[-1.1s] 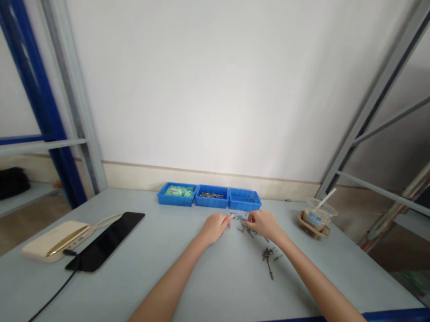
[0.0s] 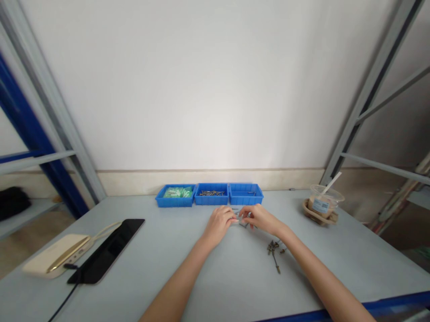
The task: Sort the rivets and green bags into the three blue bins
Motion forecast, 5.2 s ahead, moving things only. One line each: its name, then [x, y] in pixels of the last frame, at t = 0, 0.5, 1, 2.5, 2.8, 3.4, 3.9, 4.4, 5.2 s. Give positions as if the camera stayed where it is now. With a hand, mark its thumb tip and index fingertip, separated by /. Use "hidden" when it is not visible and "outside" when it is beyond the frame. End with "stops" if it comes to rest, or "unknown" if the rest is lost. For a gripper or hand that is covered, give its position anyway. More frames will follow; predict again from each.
brass-tipped metal rivet: [240, 216] [236, 216] [215, 182] hidden hidden hidden hidden hidden hidden
brass-tipped metal rivet: hidden hidden hidden [240, 217] [238, 218] [233, 202] hidden hidden hidden
brass-tipped metal rivet: hidden hidden hidden hidden hidden hidden [273, 238] [246, 220] [240, 217]
left hand: [237, 220]/[236, 222] [235, 216]/[233, 224] [227, 206]/[225, 220] [238, 219]/[236, 221] [236, 216]/[231, 222] [223, 203]/[224, 222] [234, 212]/[231, 229] [239, 223]/[242, 217] [237, 219]/[237, 222]
right hand: [242, 221]/[239, 222] [242, 217]/[239, 220] [220, 181]/[222, 180] [243, 218]/[241, 220] [239, 217]/[238, 219] [235, 205]/[233, 200] [276, 238]/[274, 237] [245, 222]/[245, 217] [245, 218]/[244, 224]

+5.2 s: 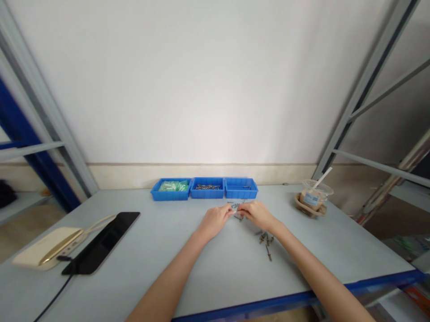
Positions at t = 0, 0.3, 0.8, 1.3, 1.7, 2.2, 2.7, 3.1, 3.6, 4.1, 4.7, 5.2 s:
brass-tipped metal rivet: [235, 210] [234, 209] [213, 179] hidden hidden hidden hidden hidden hidden hidden hidden hidden
brass-tipped metal rivet: hidden hidden hidden [253, 219] [241, 215] [234, 210] [230, 206] [202, 174] hidden hidden hidden hidden
brass-tipped metal rivet: hidden hidden hidden hidden hidden hidden hidden hidden [273, 238] [266, 222] [235, 211] [235, 210]
left hand: [232, 212]/[232, 215] [232, 210]/[232, 217] [224, 202]/[221, 218] [230, 209]/[227, 220] [234, 215]/[235, 211] [233, 211]/[229, 215] [228, 205]/[226, 217] [224, 201]/[225, 216] [232, 209]/[228, 222] [233, 215]/[230, 214] [233, 212]/[231, 215] [232, 211]/[230, 216]
right hand: [240, 211]/[239, 217] [238, 212]/[235, 212] [220, 175]/[216, 177] [255, 220]/[253, 219] [245, 218]/[242, 219] [237, 210]/[234, 209] [233, 206]/[231, 206] [206, 173]/[208, 175] [274, 236]/[271, 230] [267, 223]/[267, 224] [238, 211]/[237, 210] [239, 210]/[236, 213]

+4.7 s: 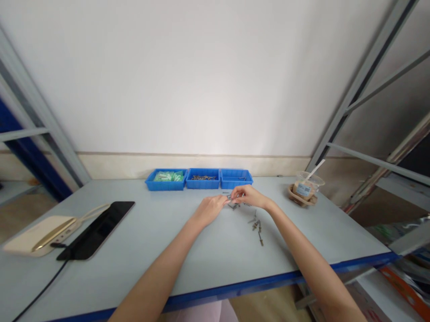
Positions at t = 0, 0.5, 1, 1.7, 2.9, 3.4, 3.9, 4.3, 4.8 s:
brass-tipped metal rivet: [230, 200] [229, 200] [199, 164] hidden hidden hidden hidden hidden hidden
brass-tipped metal rivet: hidden hidden hidden [261, 229] [226, 194] [218, 183] hidden hidden hidden
brass-tipped metal rivet: [261, 241] [261, 241] [261, 241] [261, 241] [261, 241] [261, 241] [261, 241] [260, 239] [233, 203]
left hand: [228, 202]/[226, 205] [227, 201]/[224, 206] [223, 198]/[220, 208] [224, 200]/[221, 208] [222, 196]/[222, 194] [213, 187]/[214, 197] [225, 197]/[220, 210] [227, 201]/[223, 209] [230, 205]/[231, 203]
right hand: [232, 201]/[231, 200] [233, 200]/[231, 203] [202, 162]/[203, 168] [262, 230]/[261, 228] [228, 193]/[227, 196] [218, 178]/[218, 184] [244, 212]/[243, 212] [259, 242]/[260, 241] [234, 204]/[233, 202]

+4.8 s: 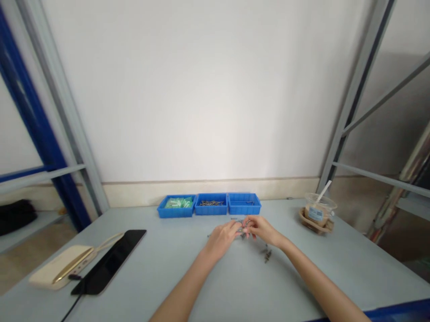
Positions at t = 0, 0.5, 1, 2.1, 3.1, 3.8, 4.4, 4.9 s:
brass-tipped metal rivet: [243, 230] [238, 226] [234, 221] hidden hidden hidden hidden hidden
brass-tipped metal rivet: hidden hidden hidden [262, 254] [240, 230] hidden hidden hidden
brass-tipped metal rivet: hidden hidden hidden hidden hidden [242, 250] [242, 235] [242, 230]
left hand: [240, 233]/[241, 230] [236, 227]/[234, 231] [229, 219]/[230, 229] [240, 230]/[238, 237] [237, 231]/[238, 231] [235, 227]/[233, 230] [240, 235]/[238, 239] [240, 231]/[238, 234]
right hand: [243, 231]/[243, 229] [243, 227]/[241, 229] [238, 218]/[236, 221] [266, 250]/[264, 253] [242, 228]/[239, 232] [243, 251]/[244, 247] [243, 235]/[243, 238] [243, 229]/[242, 231]

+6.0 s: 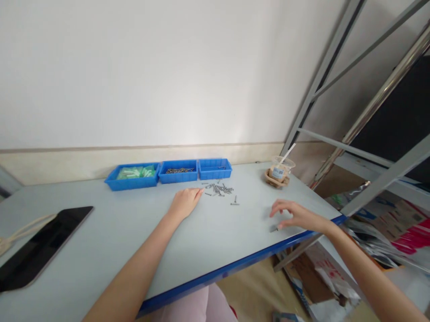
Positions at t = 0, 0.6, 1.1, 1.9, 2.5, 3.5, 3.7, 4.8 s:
brass-tipped metal rivet: [274, 230] [230, 205] [213, 193] [212, 194] [181, 176] hidden hidden hidden
gray metal pin: hidden hidden hidden hidden hidden [223, 197] [214, 190] [196, 188]
left hand: [203, 190]/[200, 198] [222, 208]/[217, 208] [209, 196]/[209, 199] [207, 194]/[205, 199] [180, 177]/[182, 188] [178, 180]/[179, 194] [184, 184]/[183, 190] [195, 187]/[196, 192]
right hand: [275, 221]/[271, 215] [231, 202]/[232, 206] [216, 193]/[215, 195] [214, 195]/[213, 197] [204, 175]/[209, 192] [226, 196]/[224, 200] [214, 188]/[212, 190] [198, 185]/[198, 189]

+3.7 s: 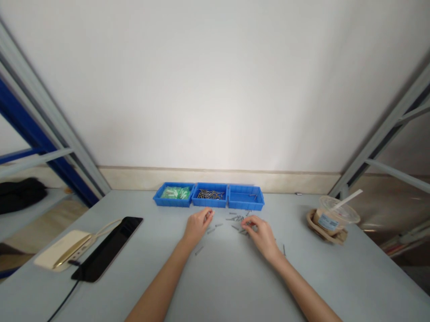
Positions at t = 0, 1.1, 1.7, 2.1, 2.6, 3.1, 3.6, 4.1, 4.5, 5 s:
gray metal pin: [243, 226] [225, 220] [228, 215] hidden hidden hidden hidden hidden hidden hidden
gray metal pin: hidden hidden hidden [219, 225] [217, 223] [220, 219] [223, 224] [235, 199] hidden hidden
left hand: [213, 213]/[212, 217] [224, 219]/[224, 223] [219, 214]/[218, 221] [216, 226]/[216, 221] [215, 220]/[215, 226] [219, 215]/[218, 222] [220, 217]/[219, 225] [213, 210]/[211, 223] [214, 213]/[212, 224] [221, 226]/[220, 226]
right hand: [242, 225]/[241, 226] [226, 217]/[226, 220] [230, 213]/[228, 214] [236, 205]/[234, 198] [220, 224]/[220, 225] [223, 221]/[219, 222] [223, 223]/[221, 217] [235, 199]/[236, 202] [233, 220]/[231, 219] [224, 224]/[221, 228]

